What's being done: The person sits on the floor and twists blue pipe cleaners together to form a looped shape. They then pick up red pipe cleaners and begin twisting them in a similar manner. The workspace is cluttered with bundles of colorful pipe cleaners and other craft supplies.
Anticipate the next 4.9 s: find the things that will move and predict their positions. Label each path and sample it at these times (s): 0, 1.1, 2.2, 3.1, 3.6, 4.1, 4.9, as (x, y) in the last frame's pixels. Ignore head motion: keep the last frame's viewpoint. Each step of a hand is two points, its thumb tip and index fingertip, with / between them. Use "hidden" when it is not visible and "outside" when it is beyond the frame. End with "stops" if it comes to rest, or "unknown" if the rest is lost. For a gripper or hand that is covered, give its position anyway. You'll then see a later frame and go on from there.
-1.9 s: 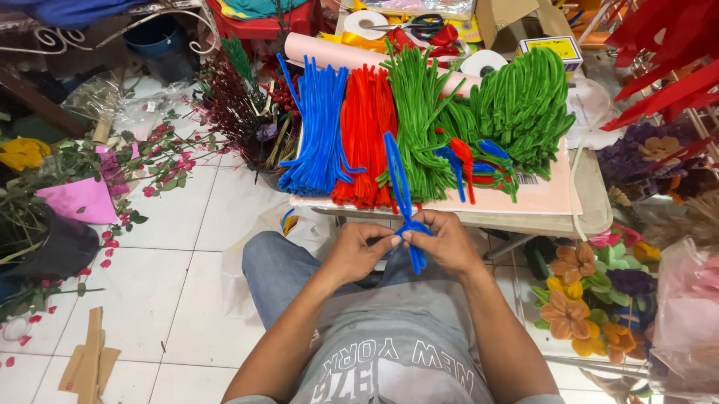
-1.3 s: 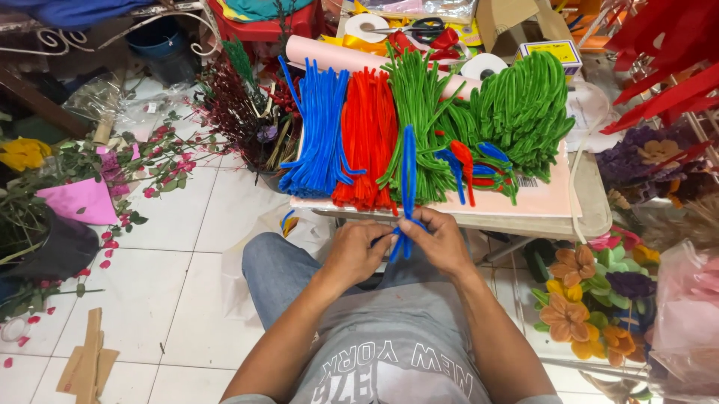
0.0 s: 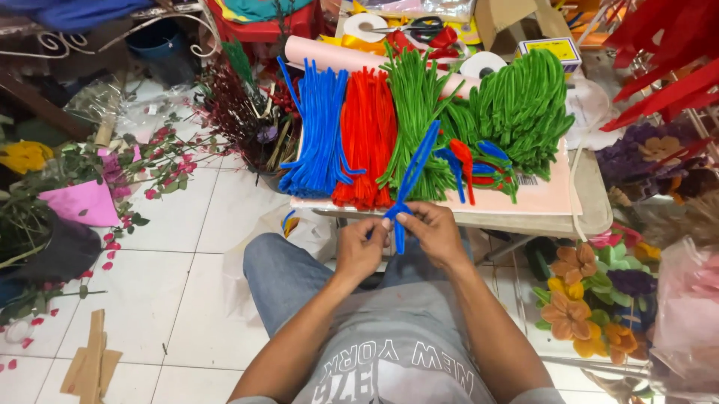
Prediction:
blue pipe cleaner petal: (399, 210) (392, 215) (392, 206) (412, 214) (413, 215) (411, 217) (419, 225)
left hand: (384, 224)/(391, 232) (390, 212)/(389, 215) (394, 202)/(399, 203) (404, 227)/(404, 220) (405, 226)/(404, 225) (398, 228)/(398, 225) (406, 238)/(409, 233)
right hand: (397, 216)/(396, 209) (397, 222)/(391, 228) (393, 225)/(388, 244) (420, 204)/(408, 208) (416, 213)/(408, 212) (412, 216)/(410, 219) (415, 227)/(414, 231)

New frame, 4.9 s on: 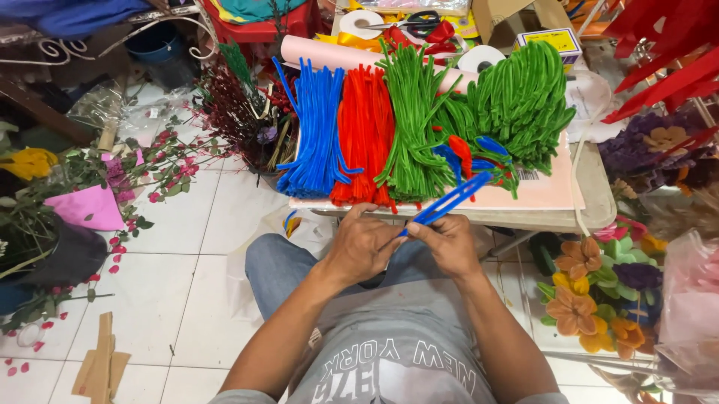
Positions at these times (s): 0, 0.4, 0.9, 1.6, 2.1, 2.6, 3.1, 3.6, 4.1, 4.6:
blue pipe cleaner petal: (413, 224) (405, 229) (396, 222) (389, 220) (389, 219) (390, 218) (391, 218) (391, 220) (388, 215) (389, 211)
left hand: (401, 238)/(403, 233) (398, 241)/(403, 240) (399, 233)/(400, 231) (387, 218)/(390, 216) (385, 215)/(390, 215) (386, 221)/(388, 214) (385, 219)/(387, 214) (385, 223)/(384, 215) (383, 216)/(384, 212) (388, 216)/(392, 212)
right hand: (410, 226)/(409, 231) (405, 222)/(403, 225) (396, 209)/(397, 220) (393, 237)/(394, 228) (400, 227)/(391, 232) (397, 230)/(394, 236) (394, 232)/(390, 235) (391, 236)/(392, 238) (389, 229)/(382, 240) (399, 234)/(396, 226)

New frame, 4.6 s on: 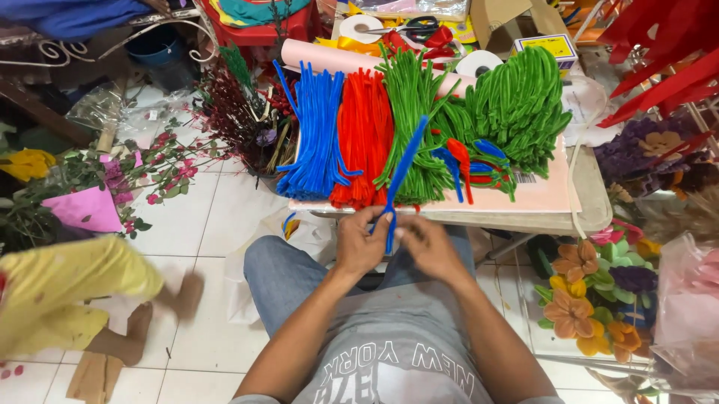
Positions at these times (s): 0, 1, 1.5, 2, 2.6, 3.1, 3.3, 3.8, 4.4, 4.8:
blue pipe cleaner petal: (390, 212) (397, 215) (395, 216) (400, 223) (402, 232) (386, 204) (385, 205) (383, 205) (383, 214) (379, 211)
left hand: (388, 217)/(393, 213) (395, 223)/(399, 220) (388, 220)/(393, 220) (393, 234)/(397, 230) (401, 236)/(407, 236) (386, 210)/(391, 211) (389, 211)/(392, 209) (387, 209)/(386, 207) (384, 220)/(386, 215) (384, 217)/(384, 210)
right hand: (399, 234)/(396, 226) (401, 209)/(397, 211) (412, 210)/(404, 216) (416, 222)/(408, 214) (409, 230)/(396, 216) (415, 213)/(397, 184) (404, 210)/(396, 205) (397, 215)/(390, 212) (398, 224)/(395, 220) (390, 226)/(383, 227)

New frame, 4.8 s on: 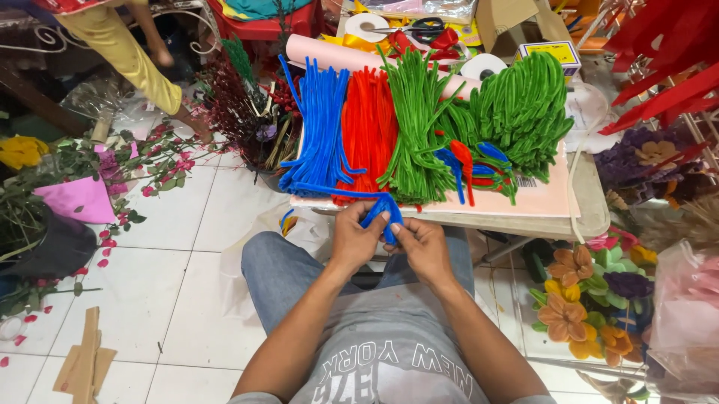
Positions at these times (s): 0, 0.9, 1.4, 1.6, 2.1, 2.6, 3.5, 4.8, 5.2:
blue pipe cleaner petal: (384, 211) (392, 209) (391, 209) (391, 206) (396, 205) (395, 208) (404, 210) (390, 213) (388, 215)
left hand: (388, 217)/(389, 211) (391, 219)/(389, 213) (388, 217)/(390, 221) (382, 211)/(389, 216) (393, 210)/(395, 207) (394, 209)/(397, 217) (395, 216)/(401, 207) (388, 195)/(390, 207) (385, 197)/(383, 209)
right hand: (394, 226)/(387, 227) (399, 223)/(394, 223) (401, 223)/(395, 223) (398, 221)/(391, 227) (395, 220)/(385, 229) (392, 223)/(385, 242) (405, 220)/(398, 238) (396, 225)/(388, 245) (392, 228)/(387, 250)

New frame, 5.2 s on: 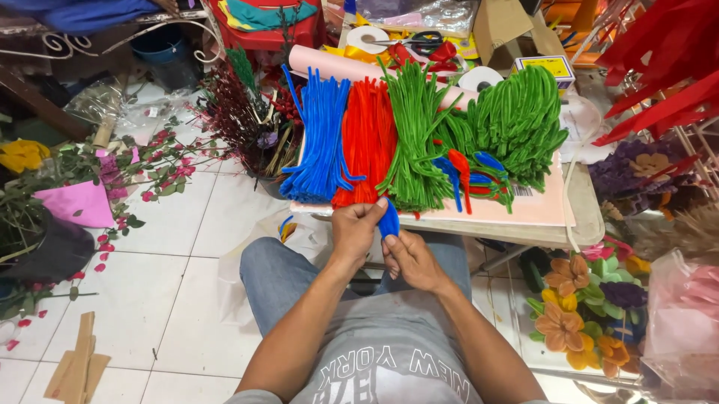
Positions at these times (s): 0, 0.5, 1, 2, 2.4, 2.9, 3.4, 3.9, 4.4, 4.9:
blue pipe cleaner petal: (389, 220) (389, 219) (388, 215) (389, 226) (389, 228) (397, 216) (391, 217) (402, 214) (388, 215) (404, 241)
left hand: (386, 203)/(384, 214) (399, 216)/(391, 222) (398, 212)/(392, 218) (391, 209)/(388, 223) (389, 202)/(384, 220) (405, 232)/(400, 227) (400, 223)/(394, 222) (408, 227)/(405, 227) (392, 225)/(393, 229) (397, 233)/(401, 231)
right hand: (392, 234)/(386, 255) (386, 242)/(393, 249) (393, 234)/(387, 251) (396, 242)/(387, 263) (397, 245)/(387, 263) (403, 236)/(393, 254) (394, 242)/(393, 245) (405, 238)/(400, 253) (404, 243)/(400, 241) (403, 235)/(400, 236)

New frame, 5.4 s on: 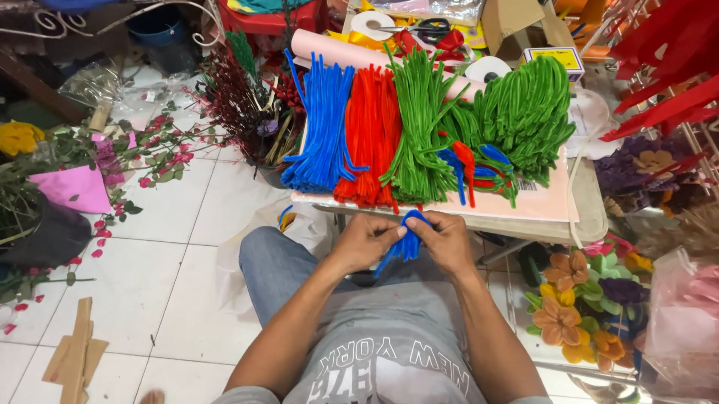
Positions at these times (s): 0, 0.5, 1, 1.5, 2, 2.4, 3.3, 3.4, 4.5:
blue pipe cleaner petal: (409, 235) (410, 243) (407, 237) (405, 232) (401, 223) (402, 218) (385, 209) (385, 209) (392, 209)
left hand: (400, 235)/(402, 238) (394, 237)/(398, 241) (405, 241)/(405, 241) (403, 240)/(400, 242) (395, 229)/(395, 230) (402, 219)/(400, 219) (390, 207)/(393, 218) (390, 205)/(394, 219) (391, 217)/(398, 226)
right hand: (410, 222)/(409, 225) (411, 230)/(415, 239) (408, 227)/(409, 231) (403, 226)/(404, 226) (401, 233)/(404, 232) (397, 233)/(401, 230) (400, 223)/(392, 228) (396, 226)/(388, 229) (397, 228)/(392, 237)

